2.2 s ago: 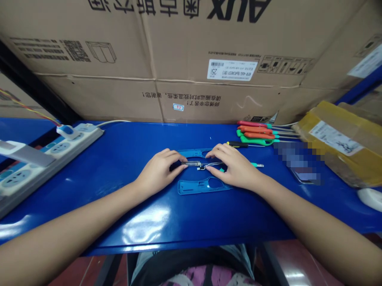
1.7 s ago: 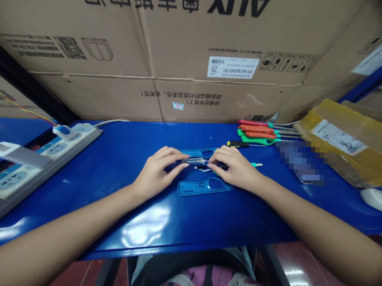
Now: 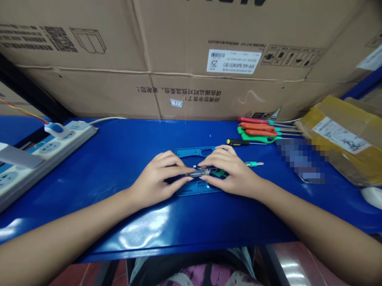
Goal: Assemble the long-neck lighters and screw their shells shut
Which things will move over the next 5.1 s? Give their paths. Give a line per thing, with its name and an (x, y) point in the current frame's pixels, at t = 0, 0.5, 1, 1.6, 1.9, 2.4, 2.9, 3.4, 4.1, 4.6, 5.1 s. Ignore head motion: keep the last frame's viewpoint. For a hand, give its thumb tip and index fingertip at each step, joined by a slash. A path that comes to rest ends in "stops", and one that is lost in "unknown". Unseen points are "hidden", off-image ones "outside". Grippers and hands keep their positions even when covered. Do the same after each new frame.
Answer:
clear lighter fuel tank with wires and nozzle tube: (198, 172) (193, 187) (195, 178) (203, 157) (198, 179) (192, 189) (193, 189) (193, 185) (196, 180) (189, 165) (188, 162)
blue lighter shell half: (200, 188) (186, 189) (191, 188) (204, 189) (199, 189) (189, 187) (190, 187) (191, 189) (208, 187) stops
left hand: (191, 177)/(198, 171) (188, 194)/(196, 180) (188, 194)/(196, 177) (192, 200)/(194, 147) (193, 198)/(193, 146) (193, 196)/(199, 154) (194, 195)/(202, 163) (195, 191)/(198, 182) (192, 185)/(194, 179) (188, 168)/(187, 165) (187, 166)/(186, 165)
right hand: (202, 178)/(199, 169) (200, 190)/(197, 186) (202, 182)/(199, 176) (211, 161)/(208, 156) (205, 183)/(203, 178) (200, 192)/(197, 188) (200, 193)/(199, 189) (201, 189)/(198, 183) (227, 166)/(227, 169) (220, 174)/(213, 172) (214, 173)/(214, 173)

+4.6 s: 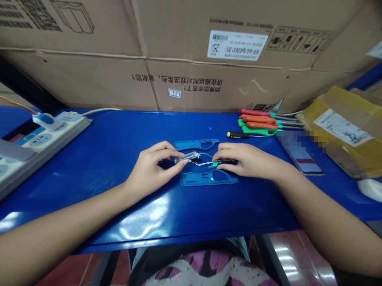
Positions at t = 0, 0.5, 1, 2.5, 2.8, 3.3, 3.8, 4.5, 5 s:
clear lighter fuel tank with wires and nozzle tube: (189, 157) (187, 155) (193, 162) (196, 178) stops
blue lighter shell half: (207, 179) (207, 179) (207, 179) (205, 182) (202, 183) (191, 179) (199, 183) (205, 180) (206, 181)
green plastic lighter trigger: (214, 165) (212, 165) (222, 149) stops
left hand: (187, 161)/(186, 158) (186, 159)/(185, 157) (189, 166)/(190, 162) (194, 183)/(198, 173) (191, 189)/(198, 176) (194, 188)/(198, 176) (192, 177)/(199, 175) (190, 178)/(198, 174) (189, 177)/(198, 172)
right hand: (220, 167)/(213, 165) (214, 166)/(214, 166) (221, 145)/(219, 148) (204, 178)/(201, 178) (206, 178)/(203, 178) (202, 179)/(197, 180) (202, 179)/(198, 179) (206, 170)/(204, 168) (203, 178)/(204, 170)

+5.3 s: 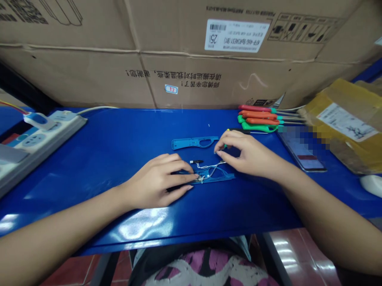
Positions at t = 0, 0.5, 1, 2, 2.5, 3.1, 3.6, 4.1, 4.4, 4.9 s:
green plastic lighter trigger: (222, 146) (222, 146) (222, 146) (222, 146) (222, 146) (211, 159) stops
left hand: (189, 186)/(200, 179) (187, 180)/(195, 176) (187, 181)/(195, 177) (188, 181)/(193, 169) (188, 176)/(195, 172) stops
right hand: (220, 154)/(218, 155) (231, 171)/(232, 169) (213, 167)/(212, 166) (206, 172)/(199, 172) (220, 150)/(220, 142) (206, 157)/(206, 151) (208, 167)/(215, 157) (206, 167)/(209, 161) (207, 167)/(208, 161) (209, 173)/(206, 162)

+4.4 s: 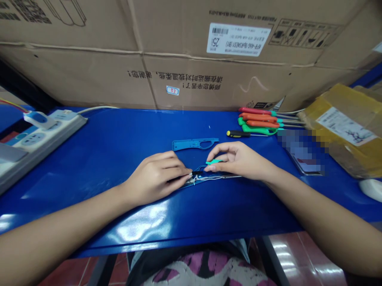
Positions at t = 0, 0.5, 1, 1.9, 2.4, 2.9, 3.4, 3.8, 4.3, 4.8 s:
clear lighter fuel tank with wires and nozzle tube: (195, 180) (195, 180) (195, 180) (196, 180) (195, 179) (195, 180) (187, 189) (191, 188) (193, 187) (197, 184)
blue lighter shell half: (206, 174) (206, 174) (206, 172) (205, 173) (204, 172) (203, 171) (195, 181) (189, 187) (194, 187) (202, 180)
green plastic lighter trigger: (214, 162) (211, 163) (215, 162) (203, 161) (212, 164) (207, 172) (202, 174) (203, 175) (205, 177) (206, 175)
left hand: (189, 178)/(194, 174) (189, 177)/(194, 174) (189, 178)/(195, 175) (190, 178)/(196, 175) (190, 178)/(195, 175) (189, 178)/(195, 175) (188, 179)/(195, 175) (196, 196)/(196, 177) (194, 195)/(198, 179) (194, 190)/(201, 175)
right hand: (208, 169)/(209, 162) (209, 175)/(206, 164) (206, 153)/(206, 159) (205, 165)/(199, 159) (208, 170)/(206, 159) (206, 176)/(209, 169) (202, 177)/(205, 170) (201, 175)/(203, 170) (203, 173)/(205, 171) (203, 170)/(209, 172)

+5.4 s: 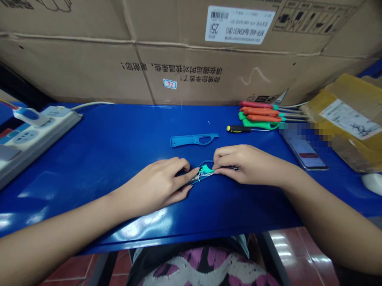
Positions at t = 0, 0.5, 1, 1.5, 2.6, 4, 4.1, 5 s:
clear lighter fuel tank with wires and nozzle tube: (197, 178) (195, 176) (191, 171) (187, 169) (190, 171) (198, 171) stops
blue lighter shell half: (204, 168) (201, 167) (199, 162) (202, 162) (200, 164) (198, 164) stops
green plastic lighter trigger: (206, 170) (203, 168) (199, 165) (198, 165) (193, 167) stops
left hand: (190, 186)/(200, 172) (186, 185)/(197, 172) (182, 177)/(199, 165) (179, 173)/(198, 156) (187, 170)/(197, 161) (187, 166)/(193, 157) stops
right hand: (218, 170)/(216, 175) (219, 166)/(219, 175) (211, 167)/(215, 170) (207, 169)/(205, 155) (203, 171)/(200, 158) (220, 176)/(218, 170) (221, 169)/(220, 169) (216, 165)/(213, 170)

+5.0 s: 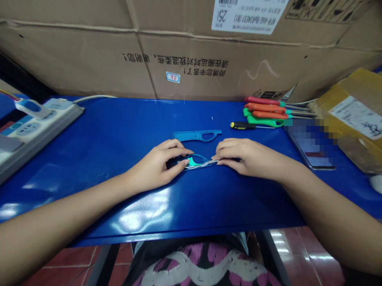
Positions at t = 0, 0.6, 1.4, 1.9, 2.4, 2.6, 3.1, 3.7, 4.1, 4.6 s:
clear lighter fuel tank with wires and nozzle tube: (198, 167) (196, 167) (195, 168) (195, 169) (196, 168) (196, 168) (197, 167) (189, 161) (186, 160) (186, 160)
green plastic lighter trigger: (193, 163) (193, 163) (193, 164) (194, 164) (193, 164) (193, 163) (200, 162) (203, 159) stops
left hand: (189, 161)/(197, 154) (189, 160)/(197, 154) (191, 168)/(193, 170) (193, 169)/(193, 170) (189, 181)/(191, 173) (189, 184)/(191, 175) (184, 174)/(197, 169) (180, 163)/(189, 159) (180, 149)/(183, 148) (179, 143)/(178, 137)
right hand: (218, 161)/(216, 167) (211, 162)/(209, 160) (203, 169)/(201, 163) (204, 167)/(204, 169) (206, 164)/(202, 166) (207, 163)/(202, 166) (220, 159)/(213, 159) (222, 158)/(217, 159) (214, 151)/(216, 153) (217, 139)/(214, 130)

